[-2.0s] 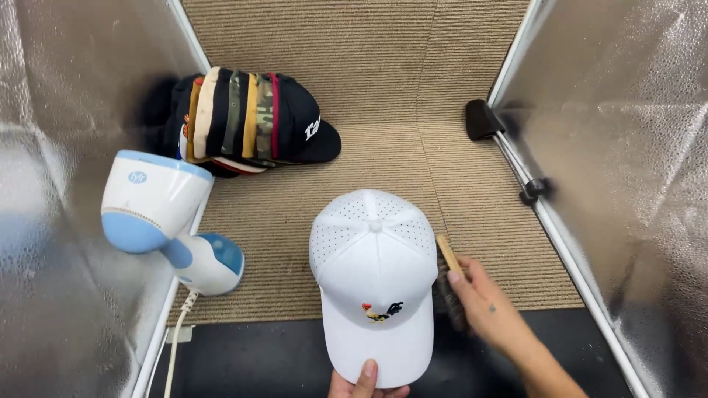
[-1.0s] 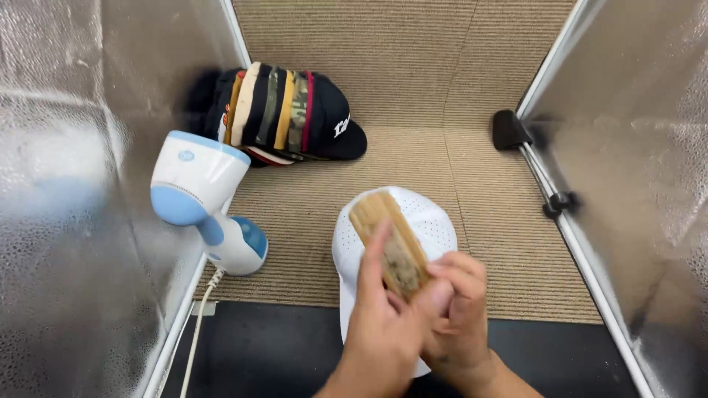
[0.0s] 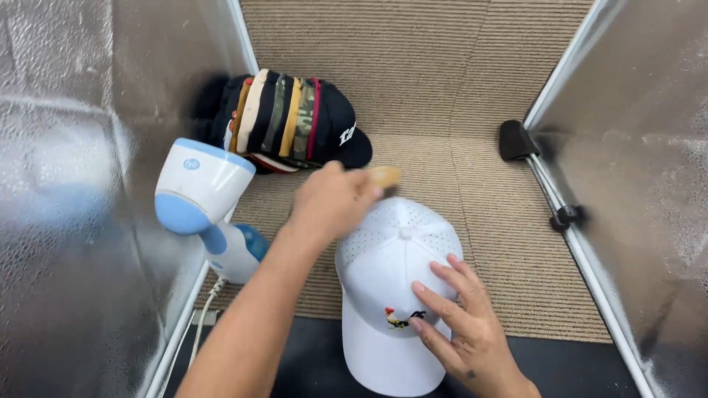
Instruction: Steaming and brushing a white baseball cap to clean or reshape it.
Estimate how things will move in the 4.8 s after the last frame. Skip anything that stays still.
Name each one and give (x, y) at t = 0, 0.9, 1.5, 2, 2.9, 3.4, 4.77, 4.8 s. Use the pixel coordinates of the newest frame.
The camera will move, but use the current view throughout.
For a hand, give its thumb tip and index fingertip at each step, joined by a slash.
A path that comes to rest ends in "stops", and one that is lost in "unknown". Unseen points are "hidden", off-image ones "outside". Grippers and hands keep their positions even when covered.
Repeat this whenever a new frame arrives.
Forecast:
wooden bristle brush: (371, 182) (336, 219) (320, 266) (378, 251) (323, 251) (330, 267) (394, 209) (379, 198)
left hand: (377, 185)/(370, 178) (338, 215)/(334, 202) (314, 275)/(308, 257) (380, 281)/(368, 246) (322, 275)/(307, 248) (330, 273)/(330, 283) (382, 220)/(384, 197) (373, 203)/(374, 184)
right hand: (416, 322)/(418, 288) (418, 321)/(419, 288) (419, 320)/(420, 287) (419, 318)/(420, 287) (418, 319)/(419, 287) (415, 317)/(418, 285) (397, 325)/(422, 286) (397, 326)/(421, 287)

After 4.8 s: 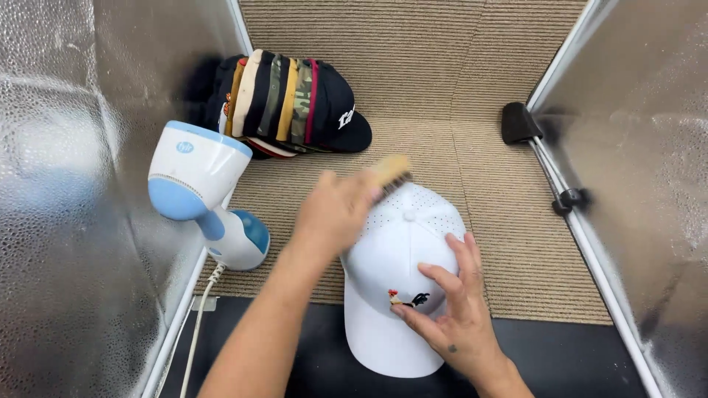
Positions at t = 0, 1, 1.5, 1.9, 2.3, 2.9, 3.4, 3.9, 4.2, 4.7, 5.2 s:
wooden bristle brush: (379, 181) (422, 182) (427, 175) (398, 164) (314, 229) (399, 256) (350, 326) (335, 312) (331, 309) (399, 294) (326, 229)
left hand: (374, 186)/(375, 167) (408, 185)/(412, 169) (423, 171)/(423, 164) (391, 186)/(387, 176) (306, 252)/(296, 227) (400, 292)/(375, 253) (345, 356)/(337, 311) (325, 341)/(318, 297) (325, 336)/(307, 295) (366, 304)/(372, 281) (327, 237)/(322, 242)
right hand: (399, 311)/(424, 271) (399, 309)/(423, 269) (402, 308)/(425, 267) (400, 308)/(423, 265) (423, 277)/(438, 245) (395, 179)/(387, 180) stops

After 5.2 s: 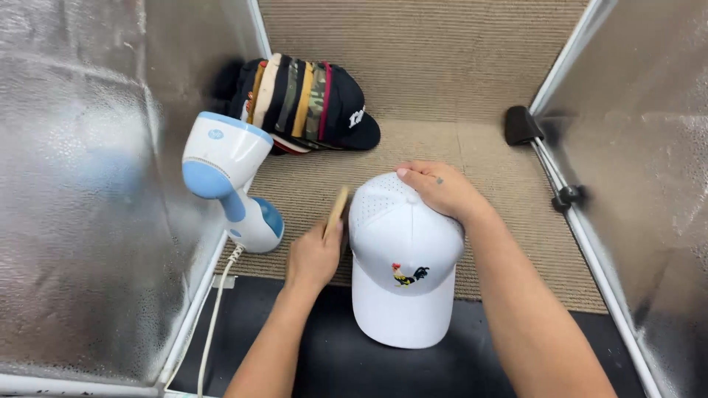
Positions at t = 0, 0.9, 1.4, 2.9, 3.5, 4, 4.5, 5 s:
wooden bristle brush: (337, 217) (422, 222) (472, 243) (468, 208) (481, 228) (397, 324) (417, 312) (470, 290)
left hand: (338, 223)/(333, 230) (401, 169)/(405, 166) (393, 170)/(398, 166) (388, 168)/(369, 165) (387, 167)/(369, 164) (389, 170)/(391, 176) (388, 171)/(391, 173) (386, 167)/(387, 167)
right hand: (405, 170)/(397, 170) (428, 252)/(428, 223) (484, 247)/(491, 230) (458, 186)/(459, 190) (493, 224)/(488, 216) (409, 361)/(412, 325) (427, 340)/(427, 309) (474, 315)/(480, 285)

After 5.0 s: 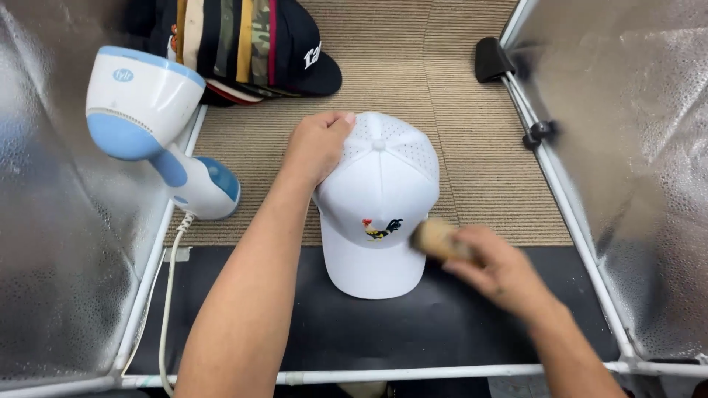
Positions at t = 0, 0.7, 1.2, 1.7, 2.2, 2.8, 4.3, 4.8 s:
wooden bristle brush: (445, 242) (414, 277) (425, 243) (443, 149) (442, 217) (452, 175) (426, 140) (456, 184)
right hand: (449, 266)/(454, 236) (429, 302)/(421, 273) (444, 248)/(436, 230) (447, 172)/(467, 142) (438, 191)/(439, 188) (463, 185)/(468, 157) (444, 129)/(438, 117) (465, 176)/(464, 173)

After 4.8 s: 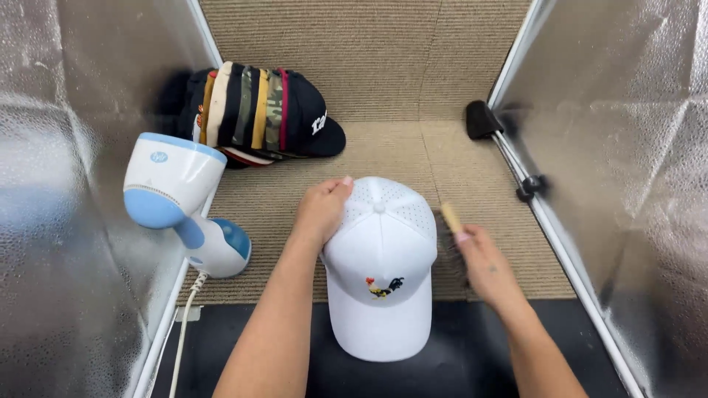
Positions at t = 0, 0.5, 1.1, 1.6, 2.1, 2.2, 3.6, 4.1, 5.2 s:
wooden bristle brush: (452, 241) (379, 183) (402, 179) (349, 174) (338, 181) (355, 161) (306, 243) (365, 193) (324, 183)
left hand: (347, 177)/(349, 181) (395, 213)/(358, 161) (399, 187)/(403, 176) (343, 187)/(339, 167) (335, 177)/(326, 184) (360, 167)/(359, 155) (310, 250)/(307, 258) (363, 219)/(363, 197) (320, 198)/(317, 179)
right hand: (460, 234)/(460, 230) (388, 252)/(395, 204) (388, 284)/(389, 242) (391, 287)/(391, 244) (391, 284)/(392, 245) (390, 286)/(391, 247) (387, 284)/(389, 244) (388, 285)/(389, 246) (400, 263)/(390, 239)

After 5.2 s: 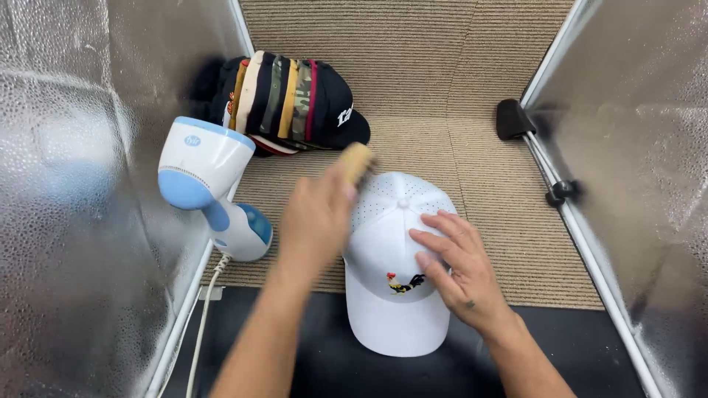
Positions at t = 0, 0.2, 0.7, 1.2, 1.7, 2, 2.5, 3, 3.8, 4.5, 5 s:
wooden bristle brush: (352, 172) (333, 226) (322, 242) (365, 229) (422, 228) (450, 282) (528, 289) (531, 269) (539, 270) hidden hidden
left hand: (346, 187)/(344, 168) (334, 247)/(321, 222) (328, 256)/(309, 236) (373, 256)/(360, 224) (389, 172)/(393, 165) (389, 178)/(393, 169) (389, 180)/(393, 170) (383, 178)/(379, 170) (364, 215)/(332, 216) (372, 185)/(347, 167) (371, 188)/(355, 149)
right hand: (423, 258)/(414, 233) (437, 239)/(422, 218) (410, 185)/(410, 194) (414, 214)/(420, 149) (427, 257)/(440, 229) (457, 314)/(465, 278) (522, 304)/(533, 287) (539, 255)/(538, 253) (442, 220)/(459, 210) (424, 196)/(424, 180) (421, 206)/(418, 164)

